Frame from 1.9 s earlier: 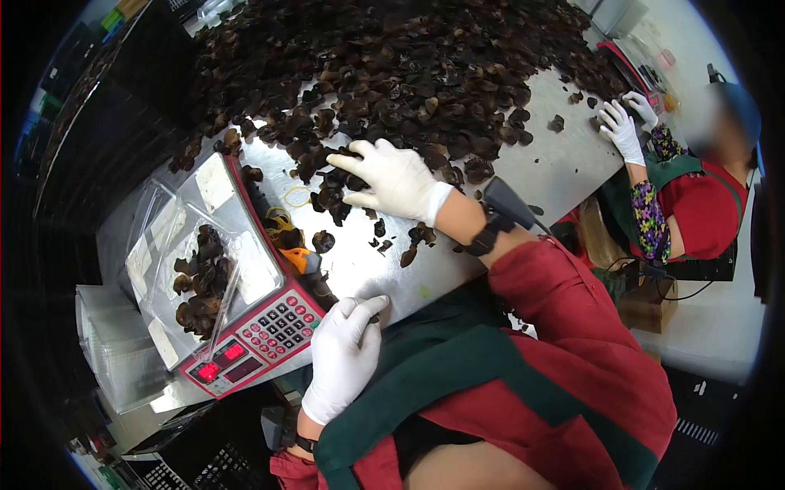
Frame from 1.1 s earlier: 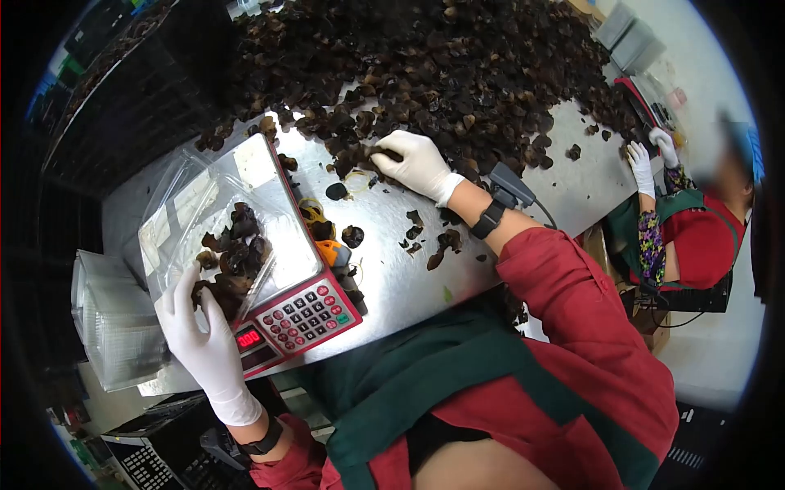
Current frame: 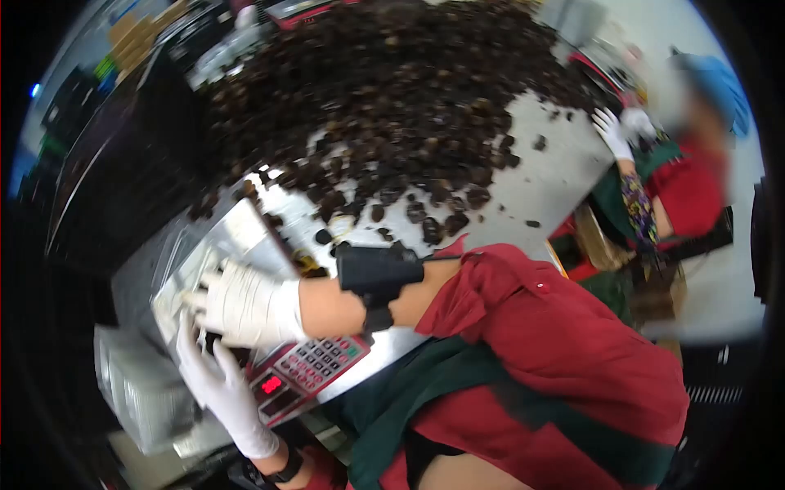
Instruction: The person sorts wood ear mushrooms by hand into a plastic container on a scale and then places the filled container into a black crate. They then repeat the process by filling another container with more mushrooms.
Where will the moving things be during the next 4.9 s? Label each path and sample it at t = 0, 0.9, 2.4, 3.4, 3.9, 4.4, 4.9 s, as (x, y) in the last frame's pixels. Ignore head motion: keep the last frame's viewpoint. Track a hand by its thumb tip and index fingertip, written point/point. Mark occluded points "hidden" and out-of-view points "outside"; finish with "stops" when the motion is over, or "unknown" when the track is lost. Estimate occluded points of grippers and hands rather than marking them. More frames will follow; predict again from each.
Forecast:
handful of wood ear mushrooms: hidden (413, 211) (354, 164) (226, 299) hidden hidden hidden
few wood ear mushroom pieces: hidden hidden hidden hidden hidden (401, 160) (465, 135)
left hand: (215, 345)/(184, 316) (236, 342)/(209, 312) (229, 359)/(210, 334) (200, 334)/(163, 303) (267, 325)/(250, 299) (201, 329)/(190, 330) (197, 342)/(170, 320)
right hand: (227, 337)/(209, 316) (416, 231)/(410, 207) (321, 122)/(316, 141) (204, 237)/(187, 250) (160, 281)/(156, 293) (398, 170)/(390, 150) (453, 133)/(451, 133)

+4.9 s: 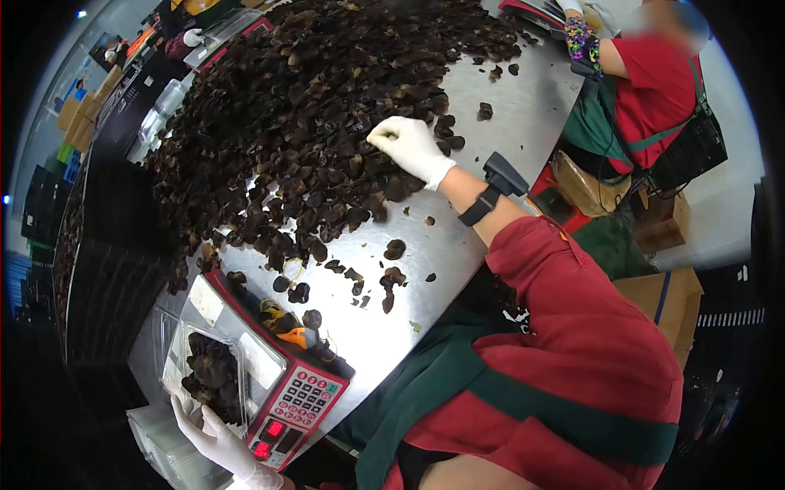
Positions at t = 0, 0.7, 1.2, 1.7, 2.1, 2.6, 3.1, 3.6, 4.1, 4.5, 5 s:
few wood ear mushroom pieces: (388, 137) (399, 174) (214, 283) hidden hidden hidden hidden hidden hidden hidden hidden
few wood ear mushroom pieces: hidden hidden hidden hidden hidden (410, 208) (381, 175) (352, 144) (335, 183) (321, 190) (197, 393)
left hand: (199, 411)/(173, 398) (198, 440)/(170, 431) (181, 454)/(159, 446) (187, 419)/(165, 405) (209, 400)/(176, 380) (209, 398)/(183, 379) (198, 445)/(168, 438) (189, 464)/(162, 458) (187, 441)/(164, 430) (193, 441)/(171, 429) (190, 432)/(164, 418)
right hand: (372, 140)/(372, 140) (389, 177)/(382, 172) (209, 293)/(211, 288) (175, 414)/(168, 398) (250, 220)/(245, 220) (405, 212)/(400, 199) (347, 173)/(333, 160) (334, 134)/(324, 130) (319, 167)/(306, 169) (297, 168)/(283, 178) (187, 390)/(160, 400)

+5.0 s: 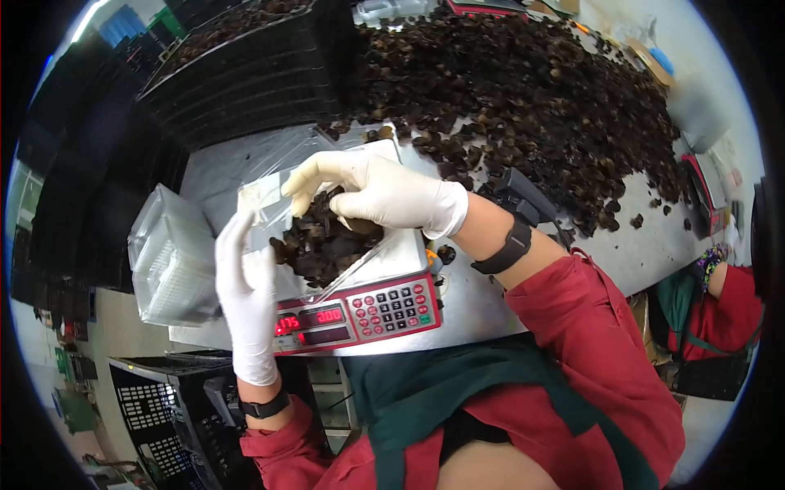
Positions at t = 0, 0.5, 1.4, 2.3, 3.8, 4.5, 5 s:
clear plastic clamshell container: (321, 230) (321, 230) (321, 230) (318, 217) (351, 371) (210, 476) hidden
few wood ear mushroom pieces: (353, 220) (374, 240) (403, 266) (412, 174) hidden (452, 273) (526, 277)
left hand: (265, 251)/(251, 213) (282, 229)/(281, 211) (231, 214)/(226, 194) (236, 211)/(208, 176) (266, 462)/(249, 386) (196, 460)/(201, 463) (176, 244)/(167, 247)
right hand: (342, 209)/(291, 191) (303, 205)/(285, 189) (412, 279)/(401, 261) (420, 167)/(399, 170) (393, 354)/(419, 336) (425, 255)/(419, 270) (519, 249)/(506, 260)

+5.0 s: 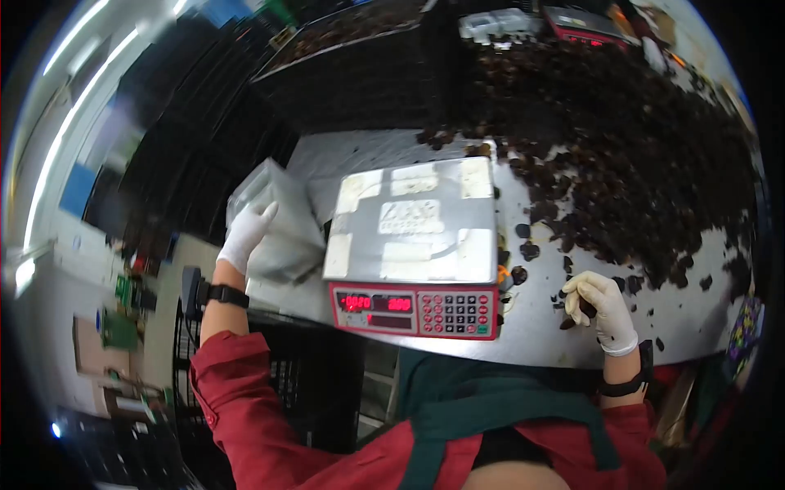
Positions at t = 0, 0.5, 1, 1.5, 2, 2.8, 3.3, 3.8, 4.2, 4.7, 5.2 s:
clear plastic clamshell container: hidden hidden (362, 178) (408, 226) (411, 226) (407, 228) (418, 223) (422, 216) stops
handful of wood ear mushrooms: hidden hidden hidden hidden (654, 215) (607, 199) (437, 212) (438, 226) stops
left hand: (276, 212)/(267, 214) (257, 241)/(247, 234) (391, 243)/(391, 229) (434, 285)/(432, 256) (431, 291)/(427, 263) (401, 292)/(405, 278) (411, 288)/(414, 272) (413, 284)/(417, 271) (444, 274)/(447, 247) (469, 277)/(469, 248) (463, 277)/(464, 247)
right hand: (581, 282)/(567, 291) (607, 295)/(595, 298) (667, 287)/(668, 279) (669, 232)/(669, 232) (656, 217)/(667, 205) (621, 173)/(607, 168) (418, 196)/(417, 195) (528, 144)/(501, 166) (695, 260)/(696, 255) (668, 230)/(685, 204) (709, 255)/(698, 253)

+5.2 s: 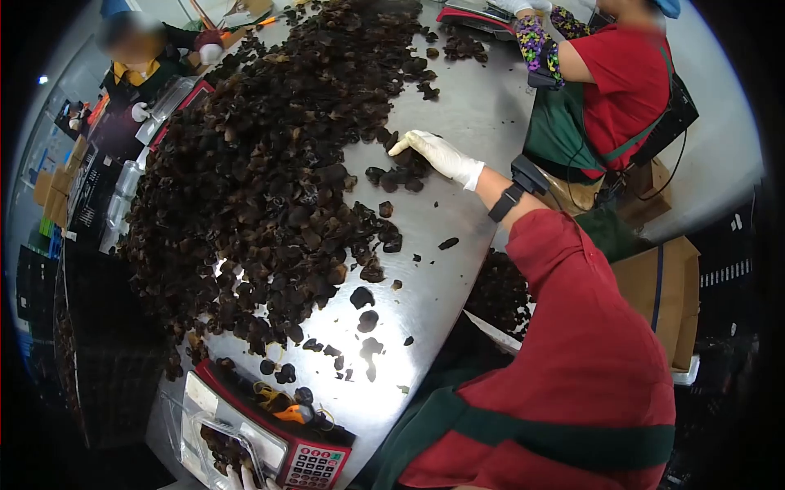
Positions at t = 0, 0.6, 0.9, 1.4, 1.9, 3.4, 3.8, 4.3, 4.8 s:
handful of wood ear mushrooms: (405, 169) (379, 167) (384, 152) (276, 228) (218, 481) hidden hidden hidden hidden
handful of wood ear mushrooms: hidden hidden hidden hidden hidden (331, 238) (377, 207) (310, 199) (330, 237)
left hand: (266, 479)/(243, 466) (265, 481)/(243, 468) (262, 483)/(241, 472) outside/(237, 485) (254, 488)/(205, 483) (213, 446)/(198, 436) (216, 466)/(205, 457) (224, 470)/(208, 463) (228, 476)/(205, 468)
right hand: (401, 144)/(392, 154) (380, 188)/(371, 166) (375, 147)/(374, 144) (250, 192)/(238, 219) outside/(206, 478) (332, 245)/(317, 231) (373, 195)/(363, 196) (326, 191)/(298, 190) (334, 246)/(318, 225)

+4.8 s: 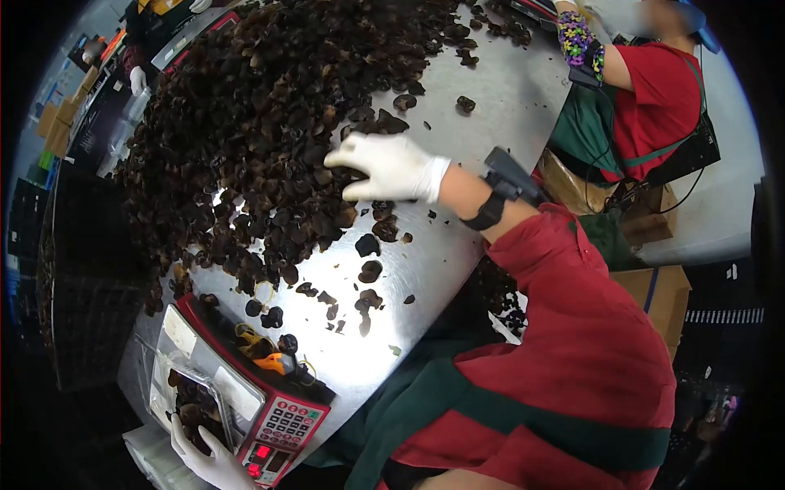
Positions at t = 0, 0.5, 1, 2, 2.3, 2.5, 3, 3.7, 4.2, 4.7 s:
handful of wood ear mushrooms: (348, 175) (335, 143) (314, 156) (176, 433) (189, 439) hidden hidden hidden hidden hidden
single wood ear mushroom piece: hidden hidden hidden hidden (177, 461) (228, 453) (464, 230) hidden hidden hidden
handful of wood ear mushrooms: hidden hidden hidden hidden hidden hidden hidden (407, 171) (412, 175) (388, 218)
left hand: (197, 427)/(174, 416) (201, 437)/(180, 430) (207, 452)/(184, 444) (189, 446)/(162, 435) (190, 459)/(163, 453) (239, 459)/(207, 453) (209, 441)/(168, 425) (213, 433)/(176, 408) (204, 451)/(169, 439) (207, 456)/(176, 445)
right hand: (350, 185)/(337, 162) (337, 155)/(323, 142) (302, 150)/(289, 154) (182, 439)/(176, 428) (167, 431)/(165, 419) (234, 451)/(210, 436) (457, 244)/(450, 239) (401, 181)/(390, 166) (412, 152)/(390, 155) (383, 235)/(381, 213)

